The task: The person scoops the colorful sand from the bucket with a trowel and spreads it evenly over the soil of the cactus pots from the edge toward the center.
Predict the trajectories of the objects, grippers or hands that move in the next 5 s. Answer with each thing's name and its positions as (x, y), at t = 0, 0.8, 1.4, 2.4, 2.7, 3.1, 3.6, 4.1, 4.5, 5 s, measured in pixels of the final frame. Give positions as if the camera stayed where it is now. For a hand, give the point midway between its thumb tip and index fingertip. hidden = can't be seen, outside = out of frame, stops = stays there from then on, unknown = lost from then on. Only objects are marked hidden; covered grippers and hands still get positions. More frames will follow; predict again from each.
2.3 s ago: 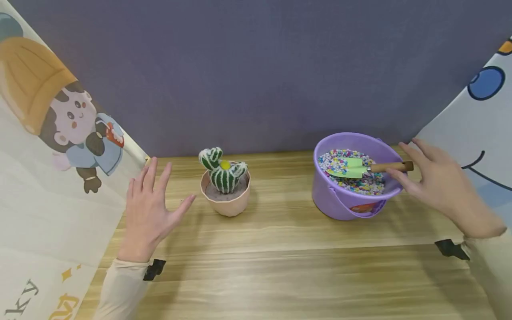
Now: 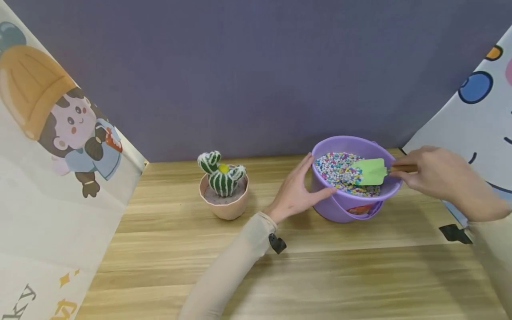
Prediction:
green trowel with wooden handle: (385, 172) (378, 171) (372, 171) (374, 170) (376, 168) (371, 168) (363, 169) (356, 169) (351, 169) (345, 170)
left hand: (327, 171) (327, 171) (327, 171) (326, 171) (325, 171) (320, 172) (307, 175) (301, 177) (294, 181) (280, 187)

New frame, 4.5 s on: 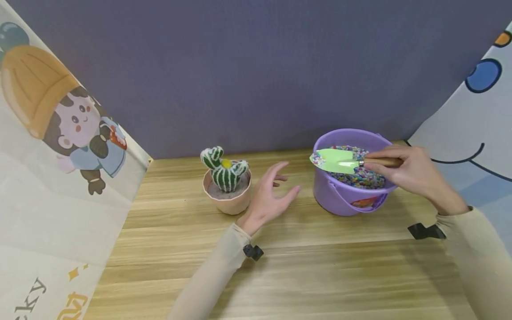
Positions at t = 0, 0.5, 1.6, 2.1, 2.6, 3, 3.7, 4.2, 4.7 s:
green trowel with wooden handle: (354, 163) (348, 163) (330, 166) (319, 169) (307, 173) (297, 174) (285, 176) (278, 177) (276, 175)
left hand: (296, 176) (283, 182) (211, 180) (199, 181) (202, 181) (206, 183) (211, 183) stops
right hand: (371, 162) (363, 163) (344, 167) (332, 170) (319, 172) (308, 172) (296, 174) (287, 174) (283, 172)

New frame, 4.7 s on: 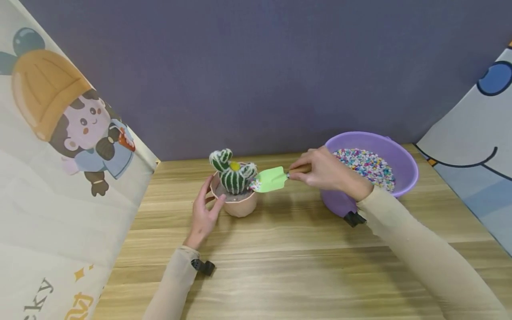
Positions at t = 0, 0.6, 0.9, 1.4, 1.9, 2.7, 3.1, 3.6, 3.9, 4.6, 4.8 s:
left hand: (219, 185) (222, 188) (223, 188) (224, 192) (225, 196) (227, 199) (228, 198) (229, 200) (226, 198) (228, 200) (224, 196)

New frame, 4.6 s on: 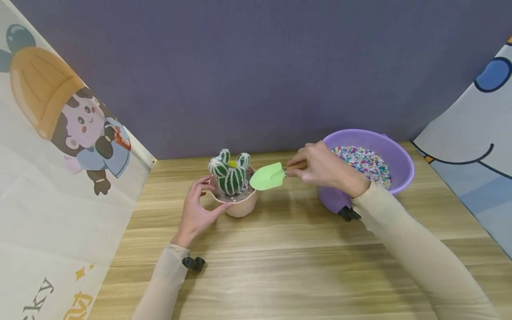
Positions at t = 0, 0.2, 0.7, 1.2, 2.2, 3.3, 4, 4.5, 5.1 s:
green trowel with wooden handle: (282, 174) (284, 174) (285, 173) (302, 168) (346, 150) (367, 166) (391, 163) (364, 166) (373, 162)
left hand: (223, 199) (219, 195) (213, 191) (227, 195) (276, 187) (319, 183) (333, 174) stops
right hand: (290, 172) (291, 172) (295, 170) (311, 167) (359, 151) (380, 166) (401, 165) (377, 167) (388, 164)

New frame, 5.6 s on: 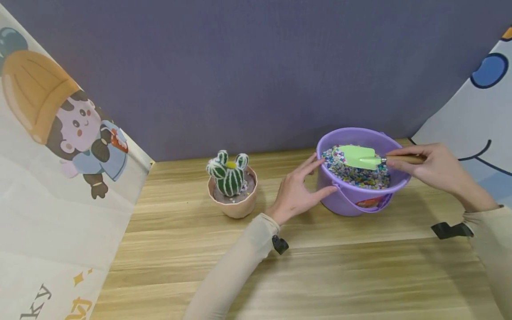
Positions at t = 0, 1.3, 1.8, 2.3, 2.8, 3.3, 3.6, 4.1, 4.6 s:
green trowel with wooden handle: (377, 160) (365, 157) (357, 159) (345, 159) (334, 161) (323, 164) (317, 166) (307, 168) (296, 169)
left hand: (333, 174) (313, 174) (300, 174) (284, 178) (268, 186) (250, 196) (236, 197) (216, 195) (214, 193)
right hand: (392, 160) (382, 156) (372, 158) (362, 158) (348, 160) (335, 164) (330, 166) (318, 167) (306, 168)

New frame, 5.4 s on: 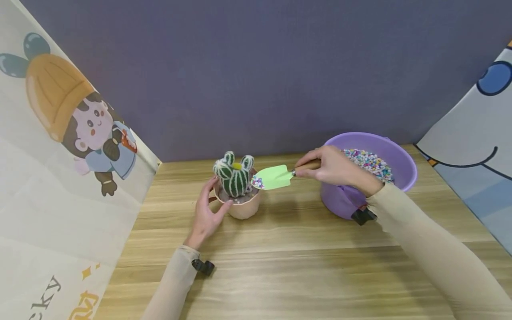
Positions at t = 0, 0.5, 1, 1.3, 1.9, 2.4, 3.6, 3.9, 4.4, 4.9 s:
left hand: (226, 189) (227, 192) (229, 196) (229, 195) (230, 196) (229, 197) (227, 200) (228, 197) (229, 203) (229, 202)

